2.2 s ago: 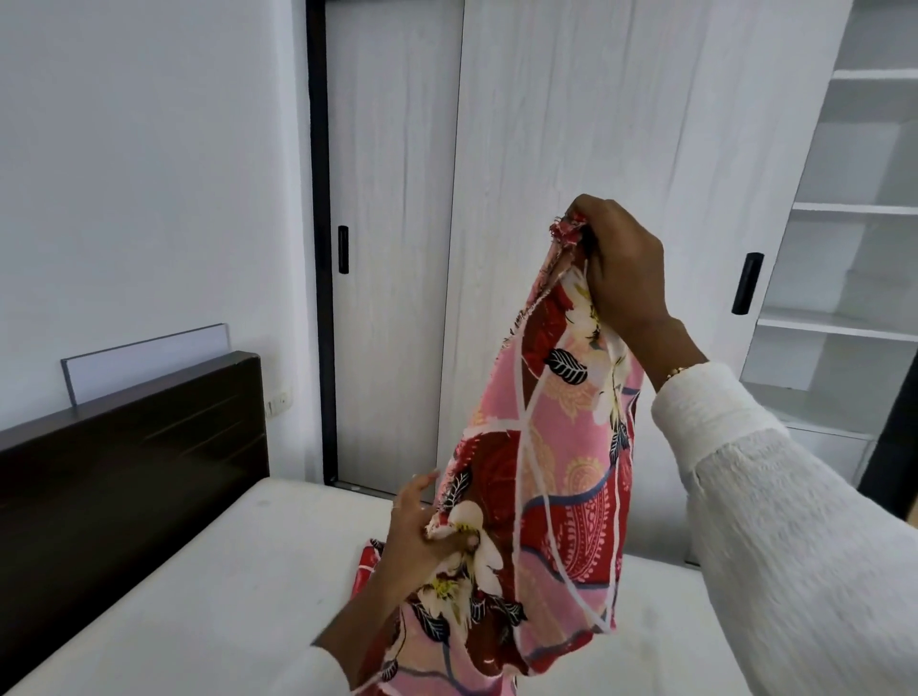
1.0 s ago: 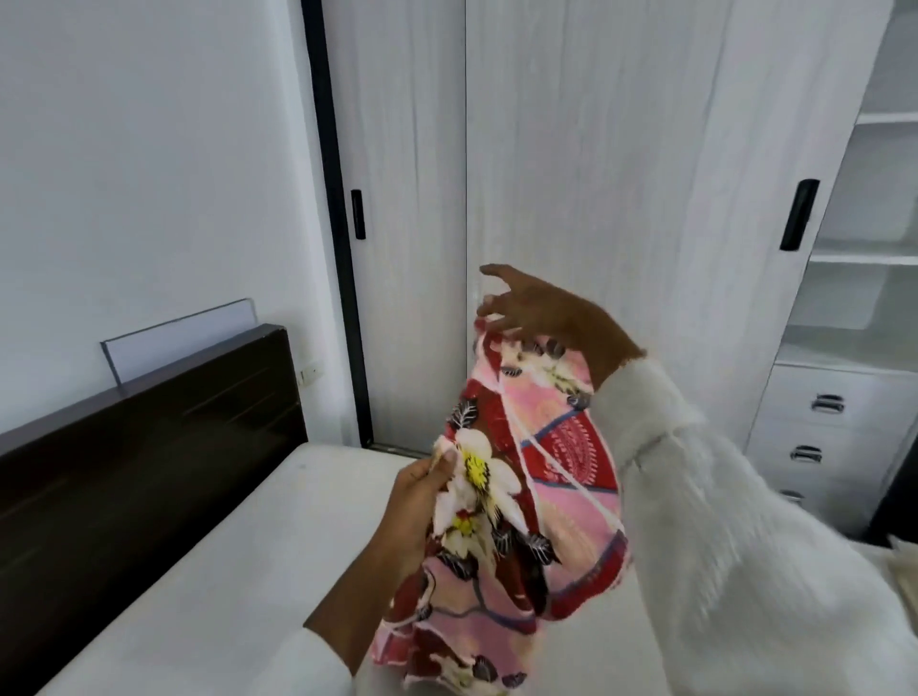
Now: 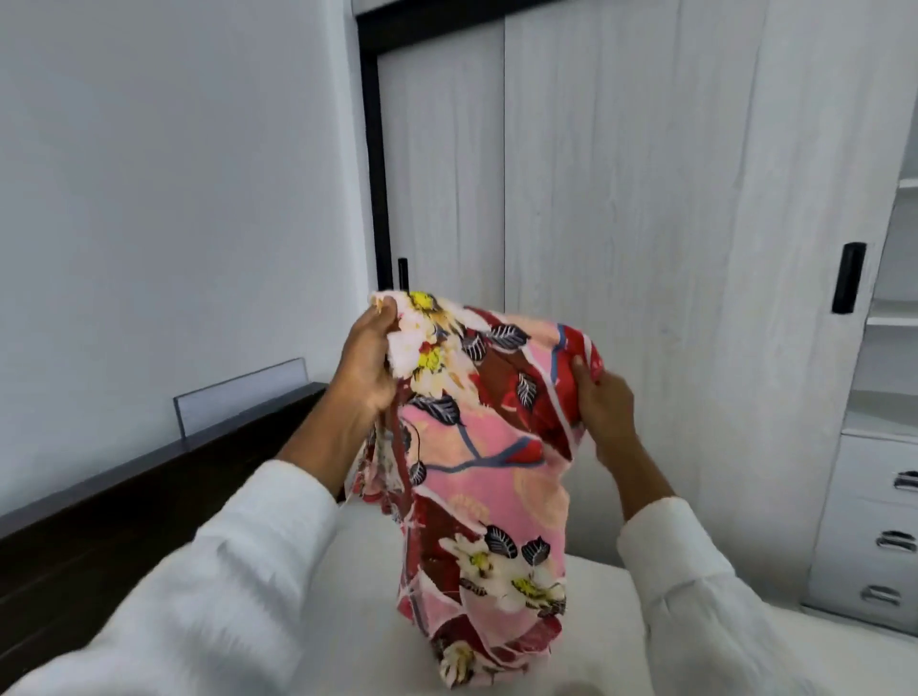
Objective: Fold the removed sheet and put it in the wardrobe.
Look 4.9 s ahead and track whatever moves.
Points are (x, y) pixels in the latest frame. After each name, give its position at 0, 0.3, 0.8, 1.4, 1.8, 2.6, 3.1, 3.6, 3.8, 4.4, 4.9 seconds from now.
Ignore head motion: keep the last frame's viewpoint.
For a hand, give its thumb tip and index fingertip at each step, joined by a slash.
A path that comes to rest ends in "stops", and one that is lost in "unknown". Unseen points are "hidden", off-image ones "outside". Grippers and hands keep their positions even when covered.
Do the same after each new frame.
pink and red floral sheet: (480, 474) (487, 346) (495, 355) (479, 385) (521, 403) (545, 402) (569, 400) (547, 428) (523, 454) (518, 446) (497, 476)
left hand: (399, 302)/(420, 305) (382, 80)/(396, 78) (353, 110)/(368, 113) (365, 136)/(379, 138) (407, 284)/(411, 313) (420, 341)/(448, 345) (452, 278)/(470, 278) (441, 259)/(460, 280) (442, 272)/(448, 299) (456, 264)/(465, 264) (443, 267)/(461, 290)
right hand: (577, 355)/(570, 382) (630, 80)/(630, 119) (613, 102)/(617, 95) (652, 119)/(615, 139) (594, 100)/(601, 112) (600, 123)/(602, 116) (593, 153)/(573, 146) (577, 216)/(586, 173) (581, 232)/(604, 207) (644, 181)/(638, 206) (569, 286)/(545, 288)

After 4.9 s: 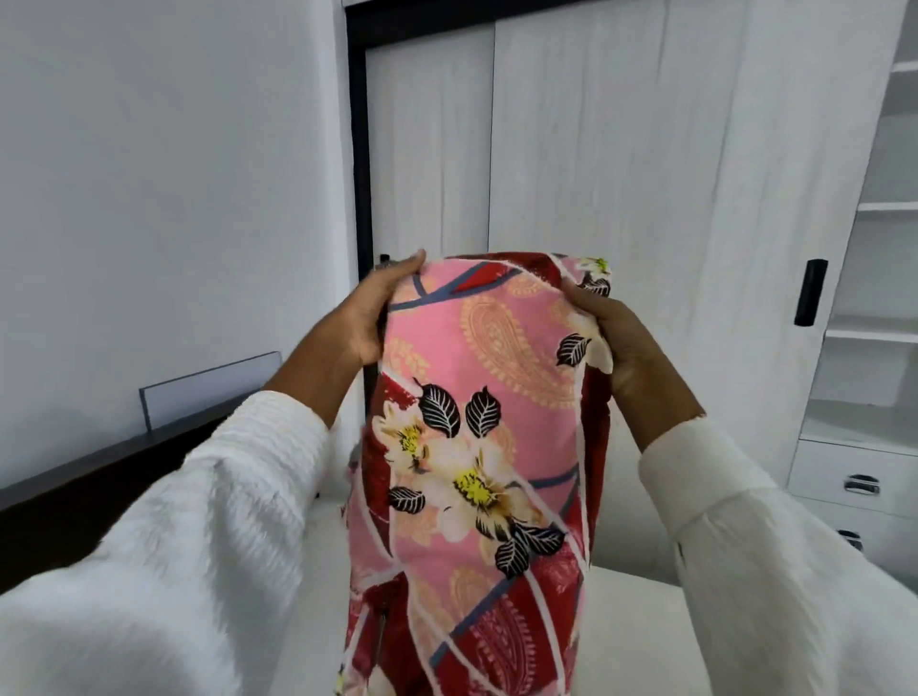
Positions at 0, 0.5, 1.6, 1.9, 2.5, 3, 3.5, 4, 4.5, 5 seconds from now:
pink and red floral sheet: (480, 474) (488, 492) (479, 389) (473, 643) outside outside outside outside (451, 693) (443, 681)
left hand: (433, 263)/(450, 286) (437, 318)/(444, 318) (449, 339)/(445, 332) outside outside outside outside outside (451, 597)/(442, 605) (433, 601)/(436, 608)
right hand: (558, 287)/(534, 288) (527, 315)/(512, 315) (539, 369)/(535, 343) outside outside outside outside outside (509, 604)/(517, 590) (489, 613)/(494, 608)

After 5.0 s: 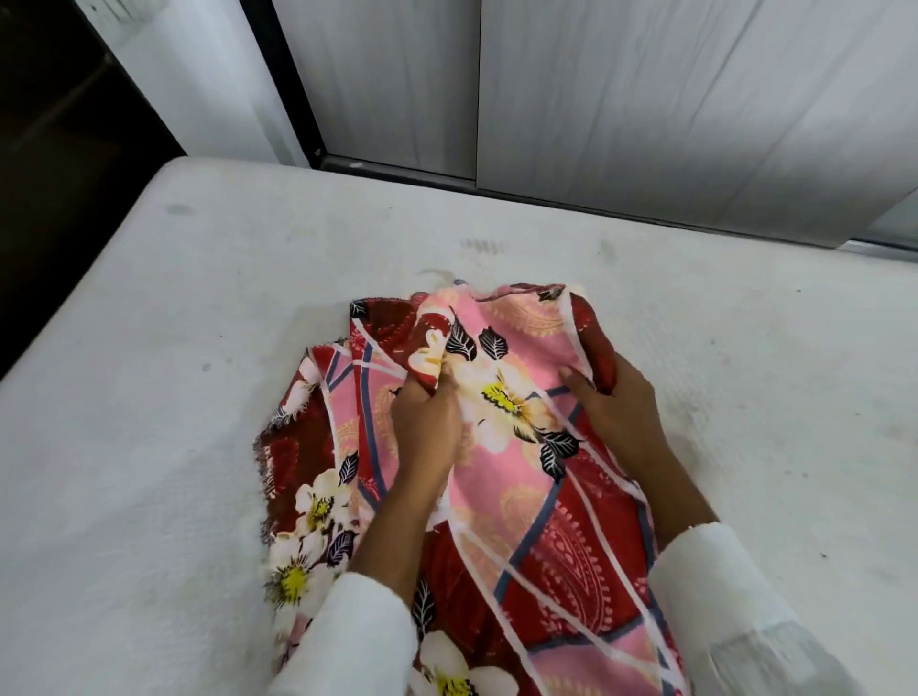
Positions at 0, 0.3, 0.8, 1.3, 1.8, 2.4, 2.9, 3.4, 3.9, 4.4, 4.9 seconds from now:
pink and red floral sheet: (488, 495) (432, 491) (425, 502) (383, 532) (380, 600) (423, 645) (427, 612) (360, 602) outside outside outside
left hand: (446, 360)/(454, 370) (349, 369)/(339, 383) (376, 370)/(370, 371) (267, 421)/(210, 438) (316, 566)/(230, 546) outside/(507, 653) (371, 544)/(357, 555) outside/(89, 407) outside (358, 689)/(354, 660) (416, 619)/(349, 556)
right hand: (564, 368)/(568, 352) (473, 369)/(506, 337) (469, 364)/(512, 348) (426, 402)/(452, 375) (497, 471)/(501, 462) (520, 651)/(544, 573) (478, 520)/(495, 534) (517, 388)/(502, 366) outside (592, 641)/(604, 616) (566, 601)/(597, 547)

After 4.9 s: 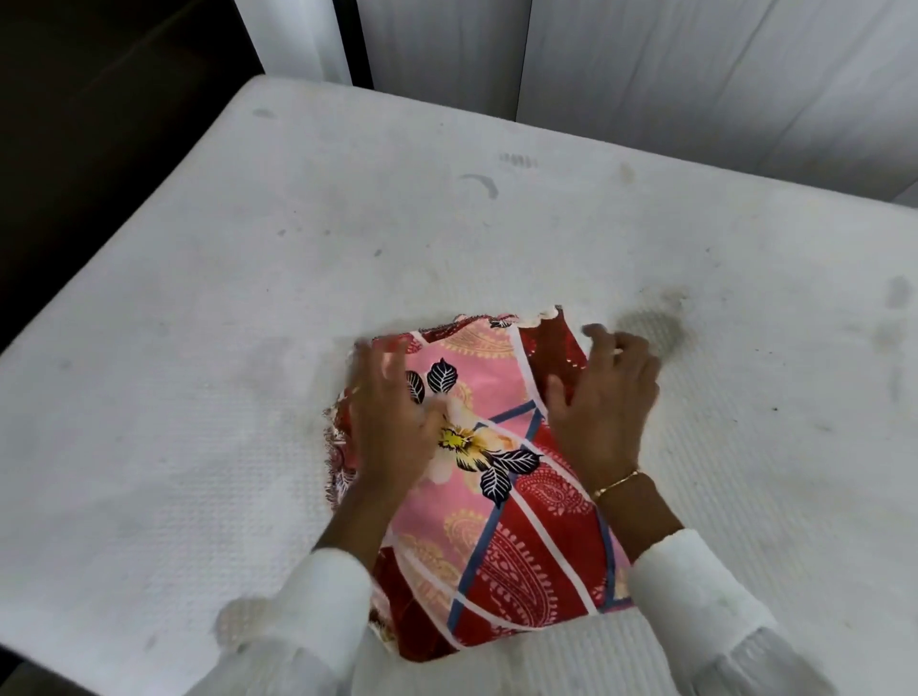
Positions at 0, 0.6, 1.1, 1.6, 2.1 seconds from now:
pink and red floral sheet: (480, 481) (493, 483) (526, 524) (537, 604) (542, 611)
left hand: (444, 390)/(400, 336) (485, 409)/(470, 388) (531, 606)/(549, 535) (559, 642)/(543, 620) (578, 633)/(492, 557)
right hand: (560, 378)/(588, 336) (486, 473)/(511, 440) (680, 505)/(645, 494) (537, 569)/(554, 517) (614, 483)/(635, 479)

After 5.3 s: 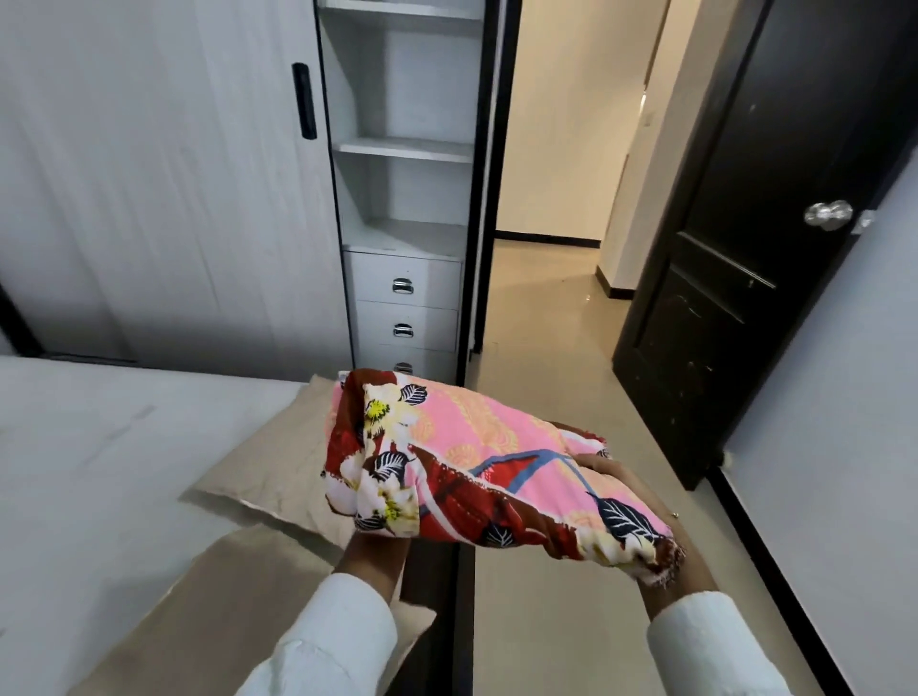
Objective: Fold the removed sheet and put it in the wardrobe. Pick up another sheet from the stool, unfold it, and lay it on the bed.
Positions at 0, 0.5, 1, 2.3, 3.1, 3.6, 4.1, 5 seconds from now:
pink and red floral sheet: hidden hidden (438, 206) (434, 136) hidden hidden hidden hidden

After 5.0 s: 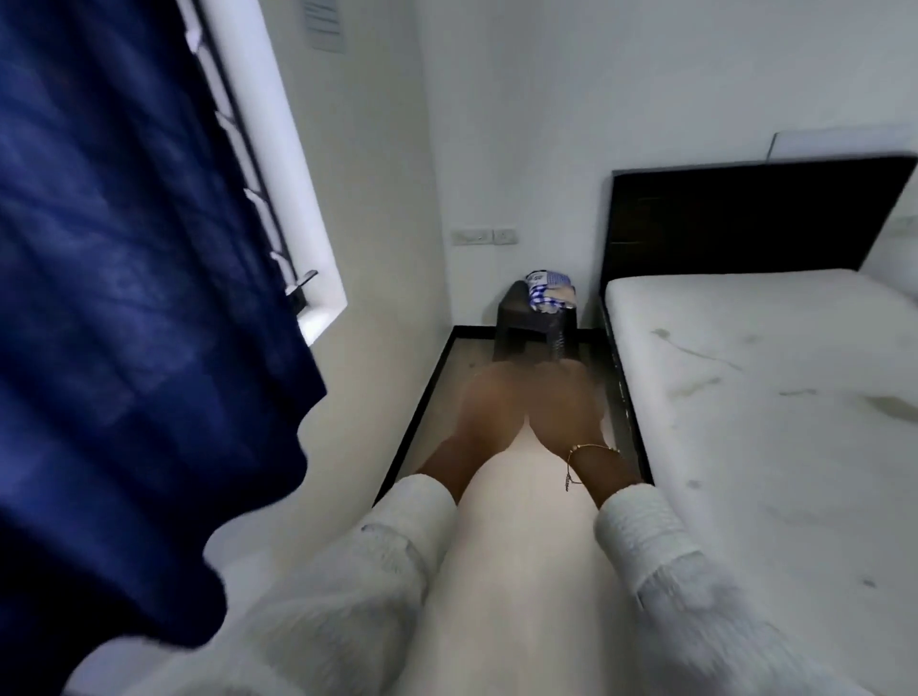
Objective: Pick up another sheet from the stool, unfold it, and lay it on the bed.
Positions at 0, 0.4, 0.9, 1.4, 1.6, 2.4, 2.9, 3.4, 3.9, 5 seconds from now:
blue checked patchwork sheet: (549, 291) (549, 291) (549, 291) (550, 286) (550, 287) (704, 140) (850, 117) (840, 148) (890, 111) (904, 102)
left hand: (518, 388)/(521, 368) (542, 287)/(541, 298) (547, 249)/(547, 254) (540, 290)/(533, 293) (545, 289)/(536, 300) unknown
right hand: (532, 396)/(542, 366) (550, 289)/(559, 276) (554, 253)/(560, 251) (554, 284)/(554, 310) (551, 282)/(547, 303) (746, 144)/(747, 143) outside outside outside outside

